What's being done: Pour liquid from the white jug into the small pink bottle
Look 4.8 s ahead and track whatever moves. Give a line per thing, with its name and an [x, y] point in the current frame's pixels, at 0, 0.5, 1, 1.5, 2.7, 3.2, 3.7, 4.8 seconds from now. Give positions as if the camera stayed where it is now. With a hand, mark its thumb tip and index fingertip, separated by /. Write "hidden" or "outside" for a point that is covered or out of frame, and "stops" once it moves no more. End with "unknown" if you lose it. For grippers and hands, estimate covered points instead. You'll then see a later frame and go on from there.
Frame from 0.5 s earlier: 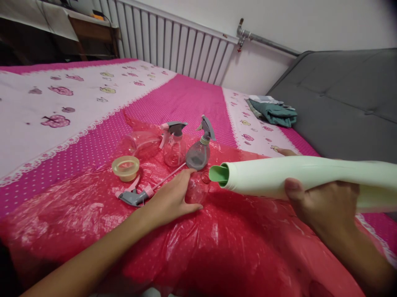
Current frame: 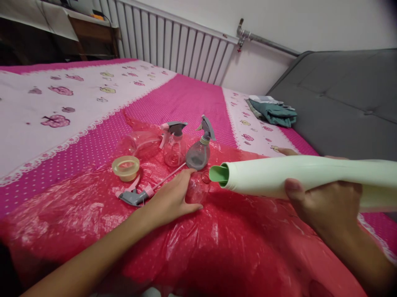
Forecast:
white jug with green spout: [310, 178] [310, 178] [307, 181] [316, 190] [310, 194] [301, 195] stops
left hand: [202, 205]/[202, 171] [201, 205]/[200, 172] [202, 204]/[199, 171] [200, 202]/[198, 170] [201, 199]/[190, 170] stops
right hand: [284, 179]/[290, 149] [285, 178]/[287, 149] [295, 175]/[282, 174] [380, 187]/[319, 158] [356, 184]/[307, 156] [390, 221]/[323, 175] [392, 219]/[323, 177] [373, 224]/[311, 178]

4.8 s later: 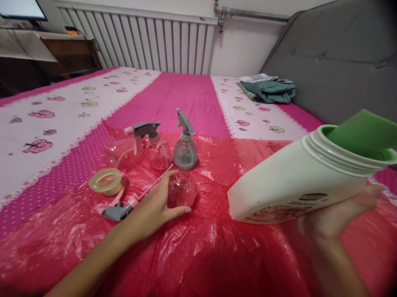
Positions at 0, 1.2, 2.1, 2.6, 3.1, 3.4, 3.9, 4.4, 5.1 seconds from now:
right hand: [396, 205]/[313, 158] outside/[319, 154] outside/[328, 153] outside/[324, 155] outside/[328, 156] outside/[319, 156] outside/[328, 152] outside/[325, 151] outside/[323, 149]

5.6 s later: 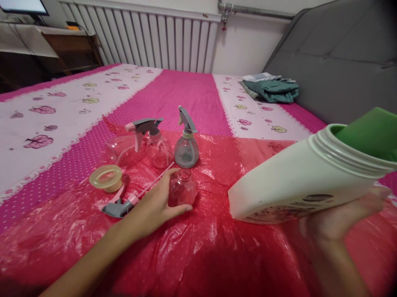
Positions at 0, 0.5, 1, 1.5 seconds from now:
right hand: outside/[327, 151] outside/[332, 154] outside/[326, 155] outside/[319, 155]

